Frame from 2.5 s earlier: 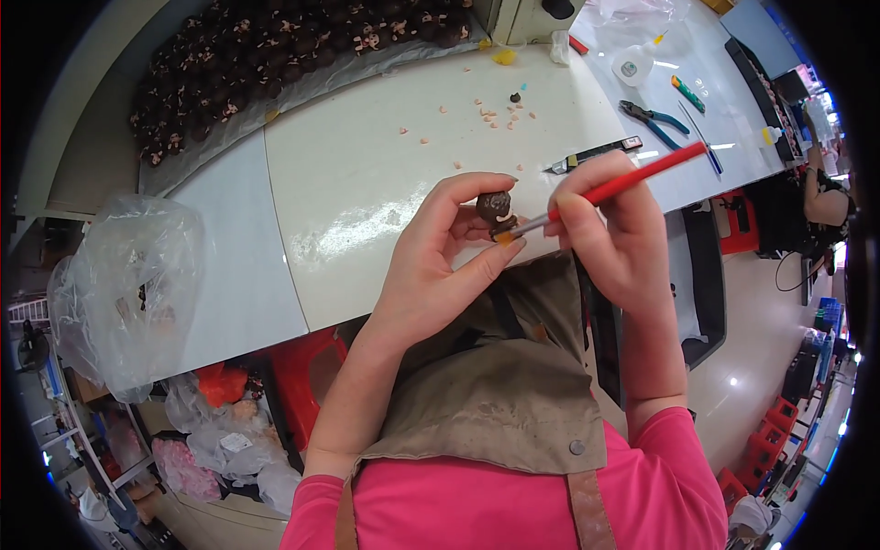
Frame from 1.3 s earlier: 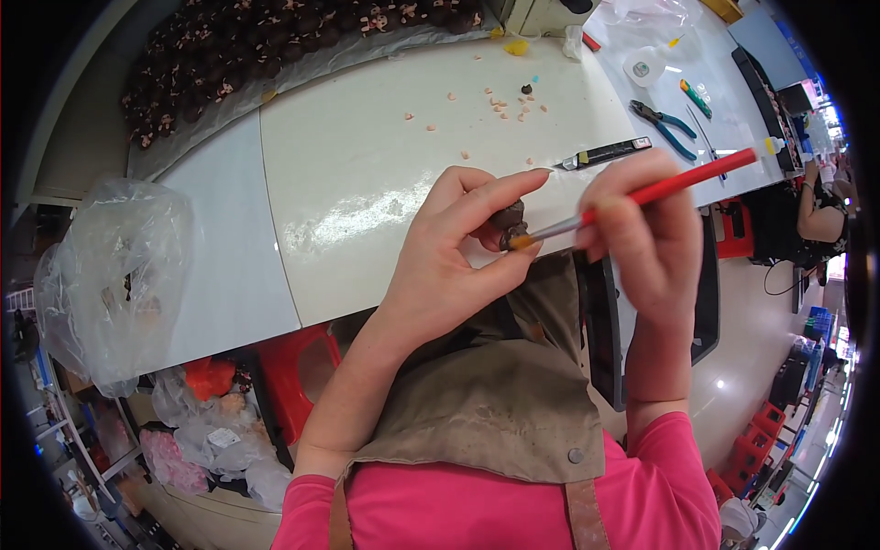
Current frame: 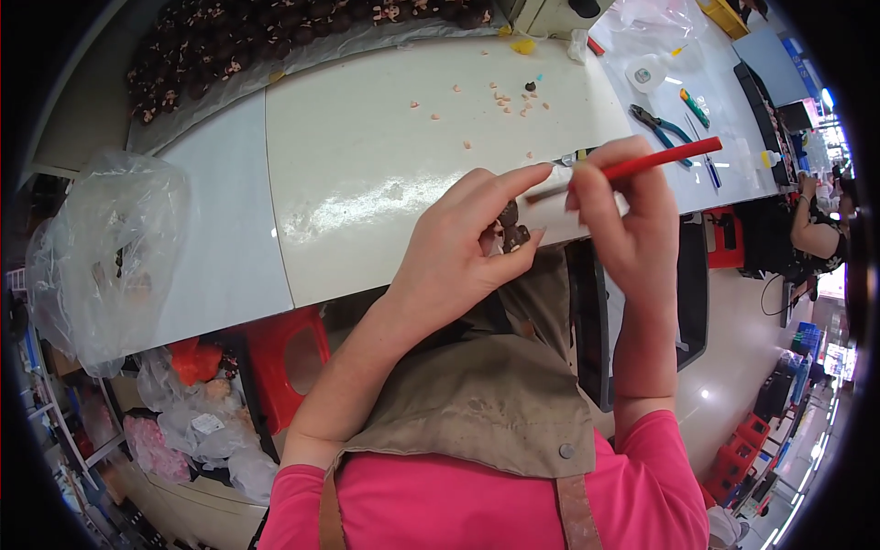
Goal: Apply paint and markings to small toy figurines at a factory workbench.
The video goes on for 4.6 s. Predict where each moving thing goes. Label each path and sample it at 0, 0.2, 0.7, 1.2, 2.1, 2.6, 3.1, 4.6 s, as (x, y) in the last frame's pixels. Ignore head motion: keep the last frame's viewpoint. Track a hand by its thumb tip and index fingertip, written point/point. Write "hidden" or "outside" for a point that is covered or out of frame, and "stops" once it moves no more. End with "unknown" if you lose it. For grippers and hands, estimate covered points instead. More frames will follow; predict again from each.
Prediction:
small brown-haired toy figurine: (512, 227) (511, 234) (517, 253) (527, 256) (520, 244) (513, 240) (499, 182) (525, 174)
red-handled paintbrush: (623, 169) (625, 198) (644, 196) (626, 223) (627, 242) (663, 200) (699, 231) (697, 219)
left hand: (529, 238)/(545, 172) (529, 245)/(547, 186) (540, 260)/(553, 220) (543, 260)/(553, 229) (544, 258)/(534, 226) (553, 255)/(547, 219) (536, 173)/(540, 158) (509, 152)/(572, 126)
right hand: (583, 173)/(586, 173) (601, 193)/(600, 195) (622, 185)/(618, 191) (595, 220)/(601, 224) (600, 235)/(601, 235) (641, 193)/(636, 189) (698, 220)/(682, 221) (707, 211)/(686, 202)

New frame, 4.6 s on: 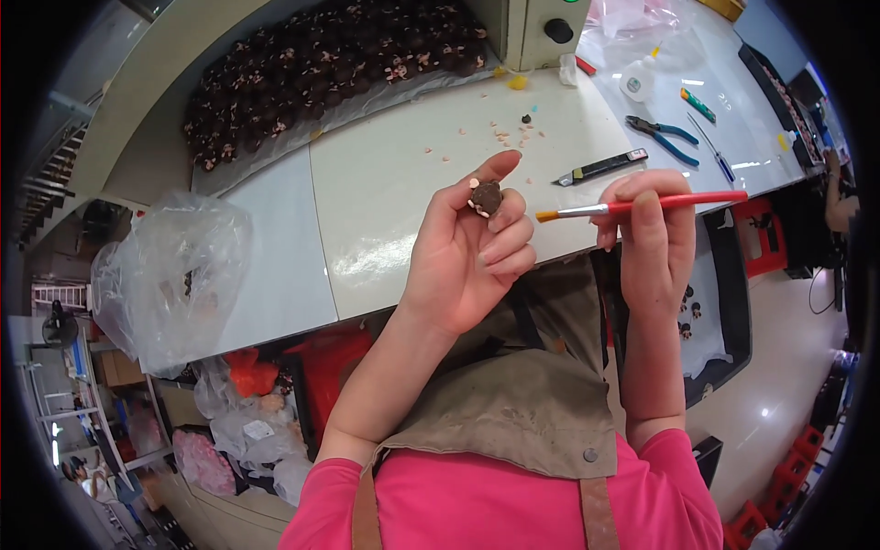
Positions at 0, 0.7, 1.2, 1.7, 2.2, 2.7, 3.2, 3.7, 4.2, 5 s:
small brown-haired toy figurine: (484, 198) (451, 212) hidden hidden hidden hidden hidden hidden (664, 292) (534, 265)
red-handled paintbrush: (641, 205) (709, 353) (662, 350) (628, 347) (604, 345) (613, 361) (631, 357) (680, 332) (734, 268) (663, 254)
left hand: (470, 183)/(517, 152) (436, 188)/(473, 173) (447, 244)/(473, 246) (535, 284)/(558, 312) (579, 281)/(613, 283) (584, 322)/(598, 308) (624, 319)/(629, 303) (670, 304)/(669, 284) (666, 294)/(673, 276) (550, 291)/(541, 227)
right hand: (648, 195)/(628, 193) (755, 465)/(738, 449) unknown

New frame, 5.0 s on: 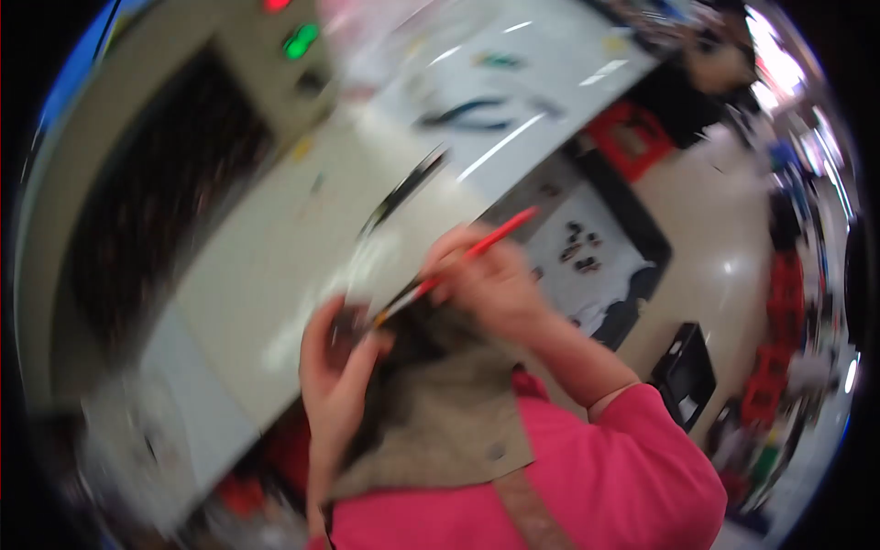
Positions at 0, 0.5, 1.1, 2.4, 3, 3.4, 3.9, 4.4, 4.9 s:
small brown-haired toy figurine: (349, 327) (374, 293) (388, 294) (385, 293) (381, 293) (376, 293) (386, 292) (496, 257) (540, 247)
red-handled paintbrush: (457, 265) (437, 256) (457, 220) (449, 238) (451, 244) (447, 241) (509, 210) (512, 247) (592, 187)
left hand: (375, 341)/(342, 292) (369, 315)/(341, 269) (369, 314)/(346, 265) (368, 311)/(348, 269) (368, 309)/(345, 270) (364, 307)/(341, 265) (382, 305)/(358, 266) (482, 299)/(489, 260) outside
right hand: (449, 258)/(433, 267) (413, 246)/(398, 257) (418, 213)/(412, 229) (411, 231)/(408, 243) (416, 228)/(412, 239) (407, 231)/(405, 243) (466, 196)/(455, 223) (504, 257)/(502, 250) (583, 187)/(578, 192)

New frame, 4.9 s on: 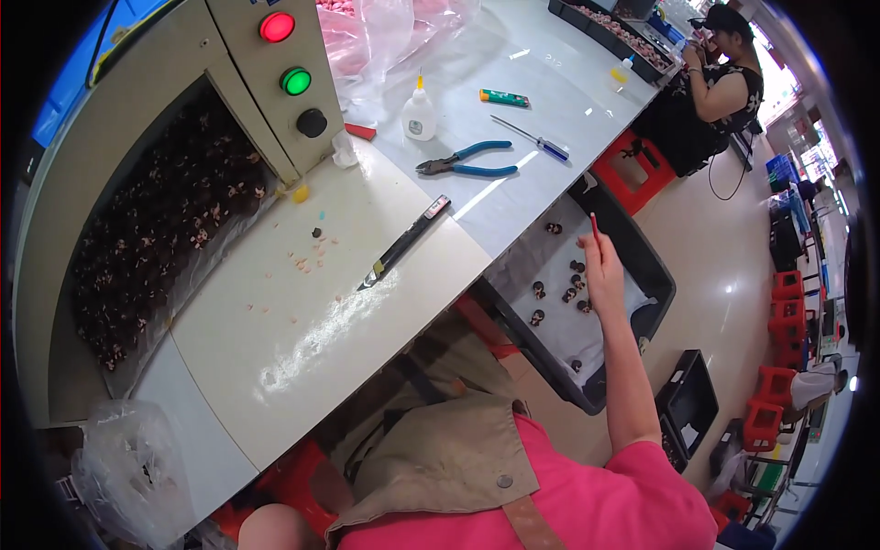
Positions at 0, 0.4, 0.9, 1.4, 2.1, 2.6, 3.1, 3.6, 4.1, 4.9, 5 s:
red-handled paintbrush: (597, 236) (534, 132) (312, 130) (307, 136) (302, 146) stops
small brown-haired toy figurine: hidden hidden hidden hidden hidden hidden hidden (253, 248) (419, 404) (418, 395) (418, 396)
right hand: (588, 241)/(583, 244) (501, 157)/(479, 162) (269, 162)/(267, 138) (273, 167)/(279, 122) (402, 273)/(397, 264) (395, 276)/(394, 269) (390, 272)/(390, 263) (397, 281)/(397, 273) (429, 425)/(426, 389) stops

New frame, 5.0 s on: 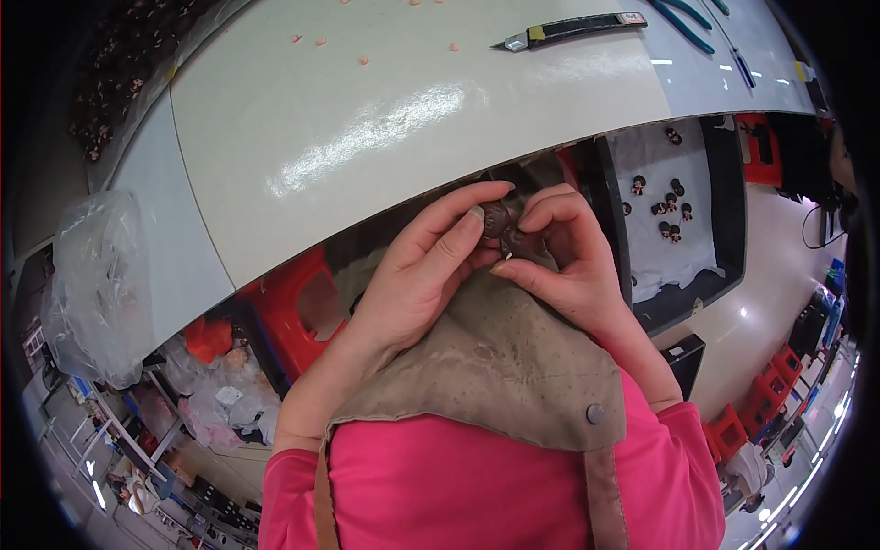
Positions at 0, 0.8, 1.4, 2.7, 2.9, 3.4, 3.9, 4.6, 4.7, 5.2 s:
small brown-haired toy figurine: (506, 231) (505, 230) (498, 225) (497, 230) (495, 235) (501, 217) (467, 265) (302, 196) (305, 171) (364, 118)
black utility knife: (572, 29) (572, 29) (572, 29) (572, 29) (572, 29) (572, 29) (572, 29) (629, 44) (630, 65) (673, 116)
left hand: (474, 214)/(501, 188) (483, 225)/(500, 188) (498, 244)/(501, 186) (467, 222)/(486, 193) (464, 224)/(483, 195) (479, 216)/(495, 171) (463, 270)/(484, 223) (296, 217)/(300, 127) (296, 194)/(299, 101) (337, 129)/(359, 65)
right hand: (501, 272)/(529, 222) (501, 271)/(528, 222) (502, 263)/(524, 224) (496, 266)/(520, 229) (493, 267)/(521, 231) (502, 251)/(530, 221) (641, 94)/(640, 67) (634, 39)/outside (644, 42)/outside (685, 144)/(605, 10)

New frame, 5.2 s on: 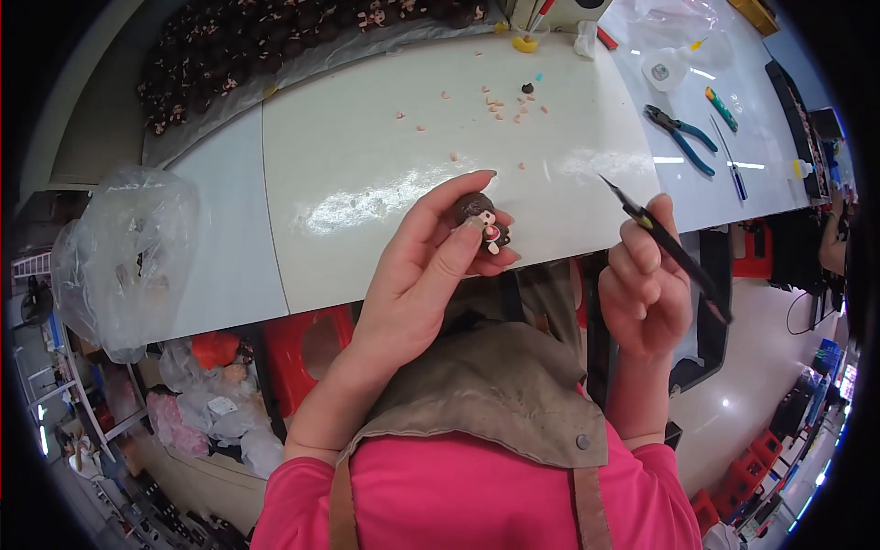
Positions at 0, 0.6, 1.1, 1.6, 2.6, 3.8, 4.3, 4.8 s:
small brown-haired toy figurine: (483, 223) (486, 248) (487, 252) (491, 254) (496, 257) (498, 253) (504, 262) (495, 273)
black utility knife: (668, 246) (609, 314) (603, 318) (609, 307) (614, 309) (604, 300) (624, 311) (607, 283)
left hand: (469, 227)/(481, 179) (471, 249)/(485, 205) (474, 252)/(491, 210) (481, 256)/(498, 219) (490, 262)/(492, 212) (499, 268)/(491, 216) (475, 261)/(492, 223) (462, 278)/(486, 243)
right hand: (667, 275)/(643, 185) (592, 306)/(573, 322) (563, 313)/(567, 317) (564, 290)/(571, 313) (602, 253)/(584, 312) (600, 247)/(583, 299) (611, 268)/(593, 310) (612, 234)/(598, 291)

